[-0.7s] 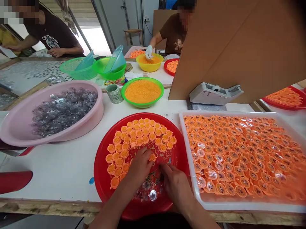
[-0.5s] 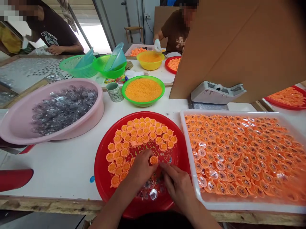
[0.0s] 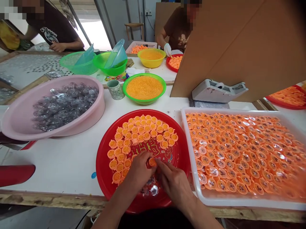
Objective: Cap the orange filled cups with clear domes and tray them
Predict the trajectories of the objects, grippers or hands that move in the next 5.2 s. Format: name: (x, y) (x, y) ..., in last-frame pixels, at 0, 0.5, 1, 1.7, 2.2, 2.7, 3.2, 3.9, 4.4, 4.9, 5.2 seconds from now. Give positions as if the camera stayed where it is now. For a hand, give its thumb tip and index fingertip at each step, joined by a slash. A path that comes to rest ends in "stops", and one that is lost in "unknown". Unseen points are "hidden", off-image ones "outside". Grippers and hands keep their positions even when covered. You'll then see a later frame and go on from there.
orange filled cup: (153, 162) (153, 157) (154, 158) (158, 162) (155, 159) (155, 157) (154, 157) (159, 162) (164, 163) stops
clear plastic dome: hidden (164, 168) (168, 163) (164, 162) (164, 165) (164, 165) (163, 161) (163, 163) (165, 162) (165, 160) (166, 160)
left hand: (152, 164)/(153, 163) (159, 159)/(157, 149) (155, 155)/(156, 151) (162, 162)/(162, 155) (157, 156)/(159, 152) (157, 155)/(159, 151) (157, 158)/(157, 149) (163, 166)/(163, 153) (169, 170)/(168, 156) (165, 166)/(167, 157) (165, 168)/(165, 157)
right hand: (163, 172)/(154, 160) (166, 168)/(164, 161) (164, 168)/(166, 159) (163, 167)/(164, 164) (167, 162)/(167, 160) (168, 163)/(169, 159) (164, 161)/(164, 157) (164, 164)/(165, 163) (169, 164)/(168, 163) (168, 163)/(169, 163) (170, 165)/(169, 167)

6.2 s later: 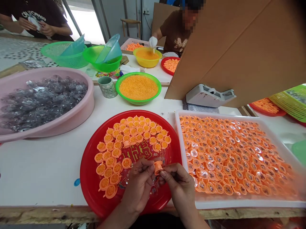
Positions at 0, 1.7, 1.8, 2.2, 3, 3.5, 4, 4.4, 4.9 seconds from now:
orange filled cup: (158, 167) outside (302, 177) hidden hidden hidden hidden hidden hidden
orange filled cup: (127, 163) hidden hidden hidden (130, 160) (136, 158) (135, 162) (145, 162) (147, 159)
right hand: (161, 170)/(163, 174) outside outside unknown

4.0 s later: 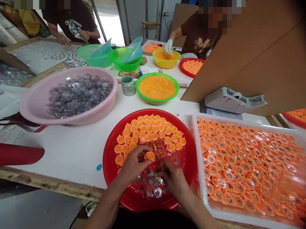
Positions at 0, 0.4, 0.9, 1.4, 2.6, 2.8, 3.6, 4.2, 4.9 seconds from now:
orange filled cup: (150, 156) (161, 158) (163, 155) (162, 155) (171, 160) (171, 161) (172, 165) (171, 163) (173, 163)
clear plastic dome: hidden (169, 168) (174, 165) (172, 169) (171, 158) (171, 159) (171, 163) (171, 161) (174, 161)
left hand: (150, 160)/(152, 152) (163, 163)/(164, 154) (167, 160)/(167, 149) (166, 156)/(164, 150) (173, 164)/(175, 151) (175, 167)/(176, 156) (172, 155)/(177, 166) (172, 154)/(176, 159) (175, 158)/(174, 158)
right hand: (161, 173)/(159, 172) (170, 167)/(169, 165) (177, 163)/(177, 162) (175, 164)/(178, 166) (174, 164)/(174, 162) (177, 166)/(173, 165) (176, 160)/(172, 161) (175, 161)/(175, 160) (181, 171)/(172, 165)

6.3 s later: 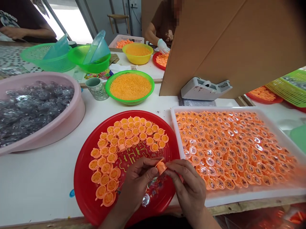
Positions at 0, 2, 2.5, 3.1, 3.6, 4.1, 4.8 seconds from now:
orange filled cup: (161, 168) outside outside hidden hidden hidden hidden
orange filled cup: hidden hidden hidden hidden (115, 175) (137, 164) (134, 168)
right hand: (169, 171)/(166, 168) (298, 153)/(294, 154) outside (161, 196)/(150, 198) (157, 178)/(148, 176) (157, 182)/(150, 183) (156, 174)/(151, 174)

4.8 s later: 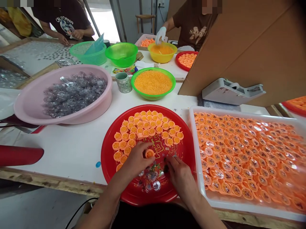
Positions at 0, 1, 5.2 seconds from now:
orange filled cup: (150, 154) (166, 165) hidden
left hand: (153, 156)/(154, 148) (174, 171)/(176, 165) (121, 179)/(121, 166)
right hand: (169, 164)/(164, 163) (174, 164)/(169, 164) (164, 189)/(156, 189)

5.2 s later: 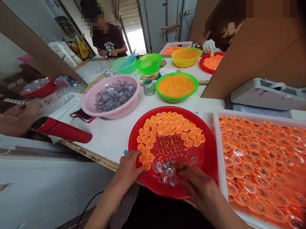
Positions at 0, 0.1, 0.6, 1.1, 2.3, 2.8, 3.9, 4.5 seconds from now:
orange filled cup: (147, 165) (146, 165) (166, 160) (168, 160) (169, 157) (174, 163) (176, 153) (179, 152)
orange filled cup: (150, 157) (150, 157) (167, 149) (169, 147) stops
clear plastic dome: hidden hidden hidden hidden (180, 163) (184, 157) (186, 160) (187, 161)
left hand: (143, 165)/(143, 154) (143, 167)/(144, 156) (163, 162)/(165, 153) (166, 161)/(169, 163) (174, 161)/(176, 155) (178, 167)/(182, 161) (178, 152)/(178, 145) (181, 151)/(180, 146)
right hand: (180, 180)/(172, 178) (172, 179)/(162, 176) (186, 165)/(178, 160) (174, 171)/(169, 172) (182, 164)/(185, 167) (188, 156)/(187, 160) (190, 159)/(189, 159) (189, 160)/(190, 162)

